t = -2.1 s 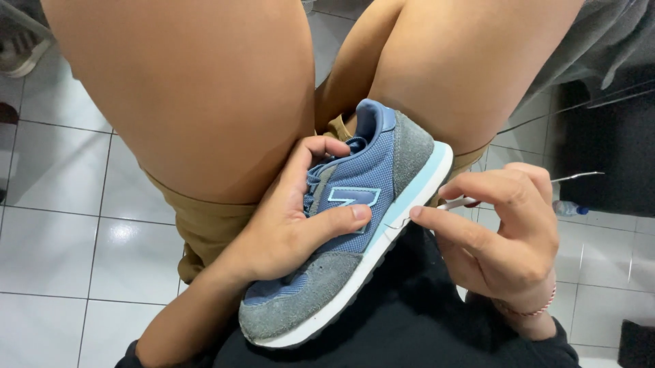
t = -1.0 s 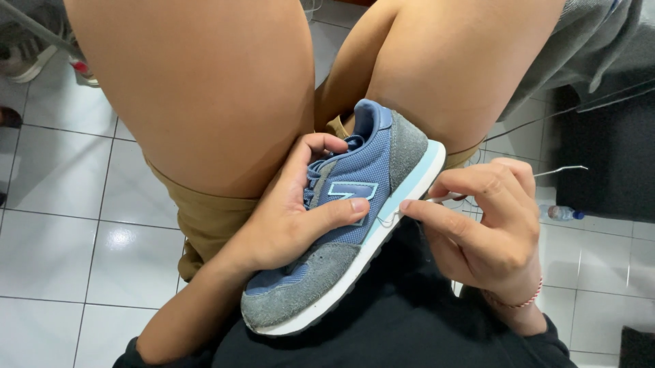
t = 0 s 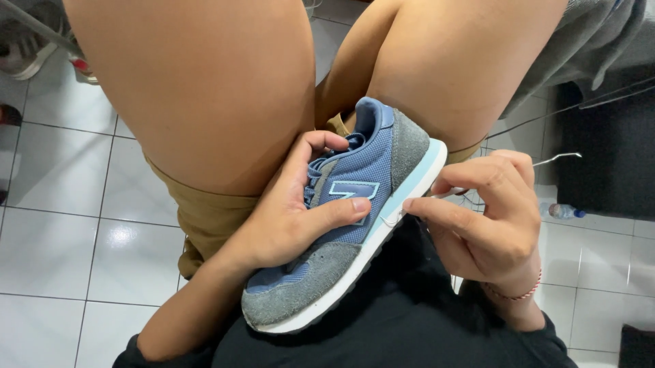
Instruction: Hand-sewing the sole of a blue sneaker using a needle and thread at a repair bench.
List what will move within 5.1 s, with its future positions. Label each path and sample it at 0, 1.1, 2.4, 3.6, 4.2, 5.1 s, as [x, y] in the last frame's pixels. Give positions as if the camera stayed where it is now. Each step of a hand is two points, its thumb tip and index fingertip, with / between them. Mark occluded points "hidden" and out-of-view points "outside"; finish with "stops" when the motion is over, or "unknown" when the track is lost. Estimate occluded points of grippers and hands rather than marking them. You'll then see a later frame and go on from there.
thin metal hooked tool: [481, 184] [481, 185] [484, 186] [484, 186] [491, 183] [504, 177]
right hand: [443, 189]/[407, 206] [435, 190]/[401, 206] [444, 190]/[404, 205] [442, 193]/[403, 204] [438, 190]/[407, 201] [457, 178]/[422, 191]

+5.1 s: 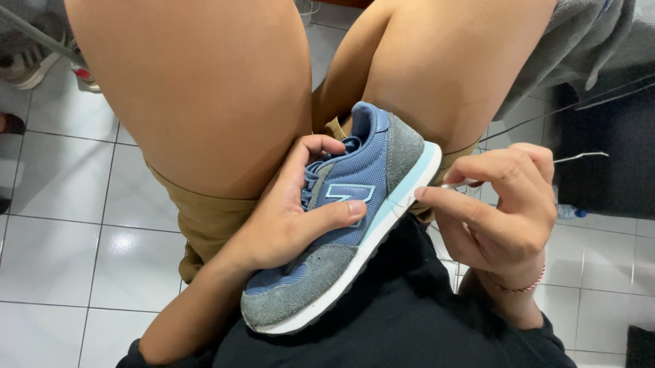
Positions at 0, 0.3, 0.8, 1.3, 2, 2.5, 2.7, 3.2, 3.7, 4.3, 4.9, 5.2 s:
thin metal hooked tool: [495, 176] [491, 176] [491, 177] [490, 177] [493, 178] [490, 177] [491, 177] [500, 176] [509, 170] [514, 167] [517, 164] [519, 163]
right hand: [450, 178]/[417, 192] [441, 174]/[409, 193] [438, 180]/[411, 194] [443, 178]/[412, 193] [435, 177]/[411, 191] [434, 181]/[410, 192] [436, 180]/[410, 192] [451, 173]/[420, 188] [459, 162]/[426, 175] [463, 158]/[431, 170] [465, 154]/[436, 166] [465, 154]/[438, 163]

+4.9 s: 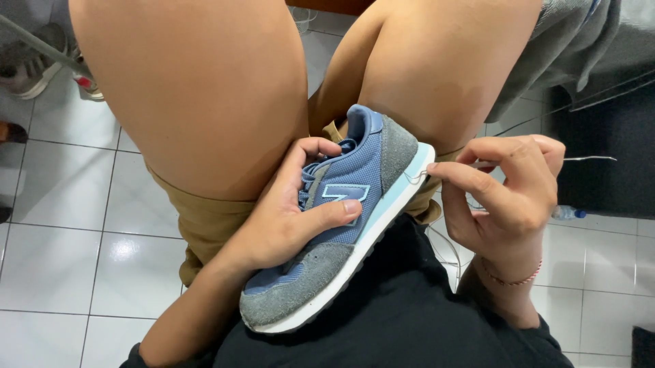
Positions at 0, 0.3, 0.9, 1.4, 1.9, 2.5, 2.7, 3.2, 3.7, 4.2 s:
blue and grey sneaker: [341, 224] [341, 224] [341, 225] [341, 224] [340, 224] [340, 224] [341, 224] [328, 216] [286, 225] [202, 219]
thin metal hooked tool: [507, 163] [508, 161] [509, 161] [505, 162] [502, 162] [502, 163] [507, 161] [525, 142] [487, 130] [385, 79]
left hand: [354, 207]/[338, 154] [355, 207]/[337, 155] [355, 207]/[337, 155] [354, 207]/[339, 154] [354, 207]/[338, 154] [354, 208]/[338, 153] [355, 209]/[334, 152] [334, 207]/[300, 136] [294, 226]/[231, 141] [192, 218]/[120, 138]
right hand: [456, 154]/[429, 166] [456, 154]/[430, 163] [464, 153]/[433, 164] [458, 155]/[428, 166] [454, 155]/[425, 168] [452, 158]/[428, 171] [460, 154]/[433, 164] [459, 131]/[433, 150] [415, 125]/[381, 140] [331, 87]/[286, 110]

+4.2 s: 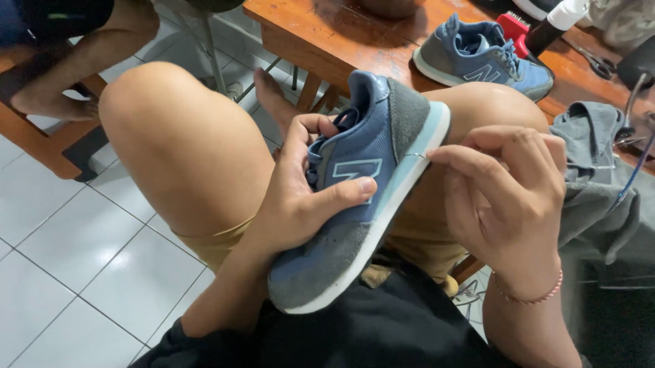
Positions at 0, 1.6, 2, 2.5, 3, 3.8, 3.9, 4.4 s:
blue and grey sneaker: [358, 192] [311, 130] [352, 172] [387, 222] [375, 204] [381, 195] [382, 195] [387, 212]
thin metal hooked tool: [496, 155] [358, 4] [444, 127] [494, 193] [467, 188] [460, 194] [462, 191] [481, 183]
left hand: [368, 182]/[337, 136] [309, 134]/[277, 104] [357, 200]/[325, 138] [393, 226]/[391, 158] [388, 213]/[376, 144] [385, 223]/[374, 129] [383, 226]/[374, 130] [384, 229]/[386, 153]
right hand: [463, 152]/[435, 154] [347, 7]/[331, 19] [418, 141]/[422, 123] [451, 198]/[463, 170] [430, 193]/[454, 159] [427, 202]/[464, 149] [426, 205]/[464, 147] [434, 219]/[458, 161]

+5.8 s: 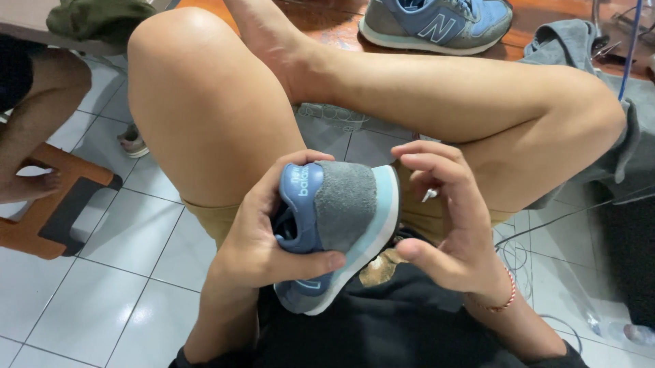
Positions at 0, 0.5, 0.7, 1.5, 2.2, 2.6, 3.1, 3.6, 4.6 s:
blue and grey sneaker: [333, 227] [330, 245] [331, 244] [339, 245] [393, 232] [341, 225] [328, 174] [303, 192] [320, 252]
thin metal hooked tool: [432, 193] [477, 204] [476, 202] [485, 202] [483, 232] [406, 228] [391, 206] [363, 226] [430, 225]
left hand: [345, 261]/[330, 164] [337, 285]/[338, 177] [339, 287]/[338, 177] [350, 281]/[348, 179] [450, 342]/[469, 325] [389, 334]/[394, 329] [230, 202]/[234, 148] [302, 228]/[317, 182] [309, 250]/[354, 238]
right hand: [408, 243]/[409, 163] [419, 218]/[420, 215] [410, 217]/[418, 215] [411, 216]/[419, 215] [518, 258]/[426, 192] [413, 254]/[362, 181] [381, 233]/[362, 164] [348, 247]/[342, 180] [392, 241]/[393, 234]

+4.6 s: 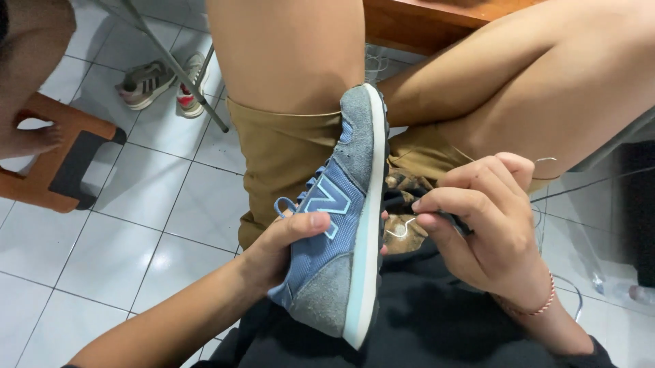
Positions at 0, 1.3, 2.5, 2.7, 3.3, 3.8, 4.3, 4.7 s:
blue and grey sneaker: [338, 220] [367, 187] stops
thin metal hooked tool: [471, 194] [468, 181] [473, 177] [475, 175] [475, 172] [476, 172] [474, 171] [472, 167]
left hand: [327, 219]/[374, 204] [370, 172]/[391, 177] [374, 172]/[383, 177] stops
right hand: [423, 211]/[424, 204] [452, 184]/[416, 178] [448, 176]/[415, 177] [444, 172]/[415, 172] [445, 173]/[414, 178] [447, 175]/[415, 179] [444, 173]/[413, 180] [439, 169]/[413, 175]

